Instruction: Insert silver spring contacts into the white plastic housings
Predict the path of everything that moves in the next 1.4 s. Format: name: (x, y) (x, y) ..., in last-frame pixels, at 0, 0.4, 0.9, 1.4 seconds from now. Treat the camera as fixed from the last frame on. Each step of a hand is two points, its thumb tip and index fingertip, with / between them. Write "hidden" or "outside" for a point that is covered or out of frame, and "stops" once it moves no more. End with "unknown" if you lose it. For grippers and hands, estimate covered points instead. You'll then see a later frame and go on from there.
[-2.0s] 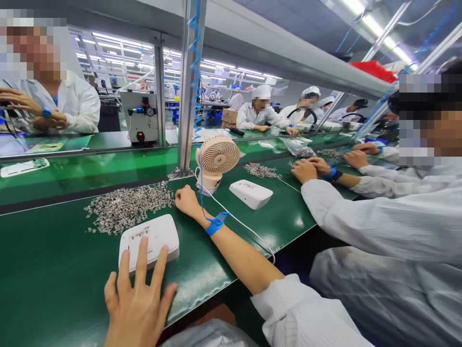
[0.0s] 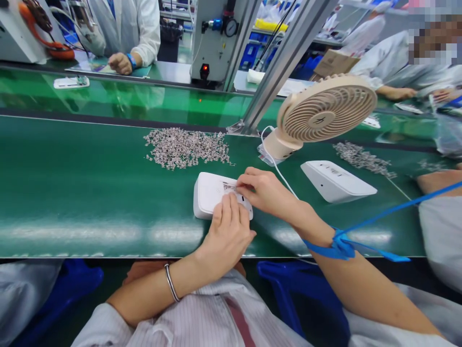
right hand: (240, 185)/(238, 193) (238, 184)/(246, 187) (246, 195)/(236, 192) (247, 194)/(234, 191)

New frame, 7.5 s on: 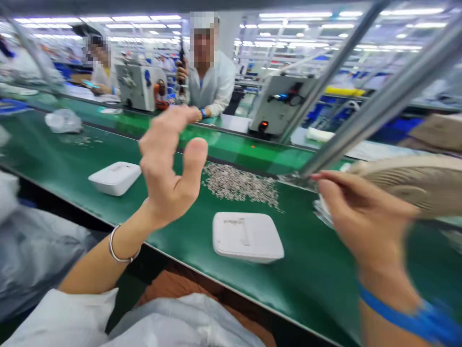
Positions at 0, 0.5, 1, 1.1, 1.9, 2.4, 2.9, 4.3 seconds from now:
white plastic housing: (247, 236) (250, 231) (269, 218) (272, 220) (251, 211) (254, 211) (252, 211) (155, 184)
silver spring contact: hidden (282, 208) (286, 204) (284, 204) (271, 210) (270, 213) hidden hidden
left hand: (209, 148)/(204, 141) (246, 225)/(248, 207) (244, 214)/(264, 210) (248, 224)/(262, 218) (259, 239)/(262, 220) (263, 238)/(266, 224) (265, 240)/(268, 225) (205, 182)/(195, 168)
right hand: (318, 184)/(312, 182) (287, 211)/(284, 212) (291, 208)/(287, 206) (288, 207)/(285, 207) (274, 215)/(273, 219) (274, 216)/(270, 219) (277, 221)/(266, 218) (278, 213)/(279, 212)

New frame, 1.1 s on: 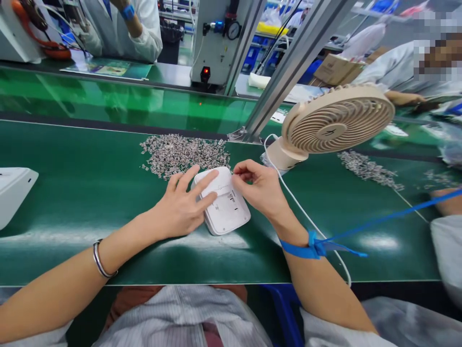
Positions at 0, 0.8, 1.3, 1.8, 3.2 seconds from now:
white plastic housing: (222, 200) (201, 195) (203, 194) (202, 194) (57, 202)
silver spring contact: (232, 174) (222, 184) (221, 187) hidden hidden
left hand: (202, 208)/(214, 196) (215, 219)/(215, 198) (219, 218)/(220, 200) (221, 219)/(222, 200) (141, 173)/(121, 157)
right hand: (237, 177)/(234, 177) (225, 187)/(224, 193) (226, 188)/(222, 193) (229, 194)/(219, 193) (228, 185)/(229, 181)

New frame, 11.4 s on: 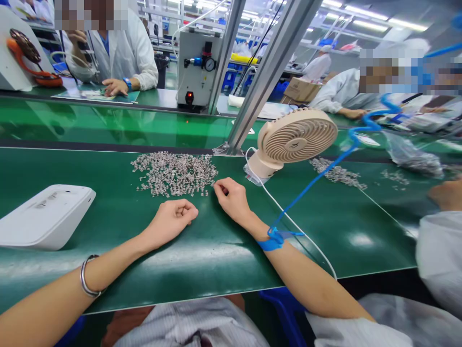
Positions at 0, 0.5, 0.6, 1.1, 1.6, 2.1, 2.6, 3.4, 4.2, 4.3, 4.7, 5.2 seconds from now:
silver spring contact: (214, 185) (193, 205) (193, 207) (195, 211) (195, 211) (194, 213) (196, 216) stops
left hand: (199, 209)/(195, 217) (198, 201)/(191, 212) (199, 202)/(192, 213) (199, 210)/(192, 218) (200, 212)/(197, 217) (199, 215)/(194, 221) (199, 222)/(195, 222) (203, 222)/(199, 220) (195, 221)/(202, 218) (197, 220)/(202, 219) (196, 216)/(197, 224) (193, 221)/(199, 222)
right hand: (217, 184)/(213, 190) (197, 206)/(194, 213) (198, 207)/(195, 214) (199, 210)/(196, 219) (199, 213)/(193, 219) (199, 214)/(193, 219) (198, 217)/(193, 221) (200, 218)/(200, 225) (201, 218)/(203, 226) (200, 219)/(201, 227) (199, 222)/(195, 221) (200, 220)/(195, 220)

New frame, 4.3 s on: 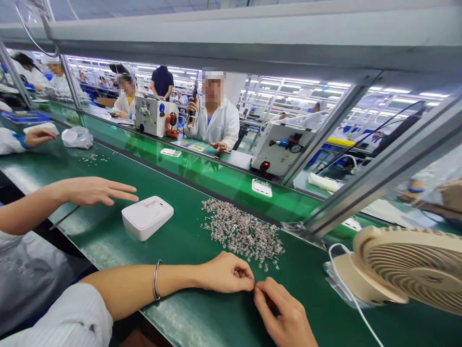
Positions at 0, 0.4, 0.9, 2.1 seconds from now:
left hand: (250, 286)/(255, 289) (251, 280)/(249, 290) (244, 284)/(251, 291) (241, 265)/(247, 259)
right hand: (259, 287)/(256, 297) (256, 290)/(251, 285) (258, 288)/(252, 285) (260, 279)/(256, 284)

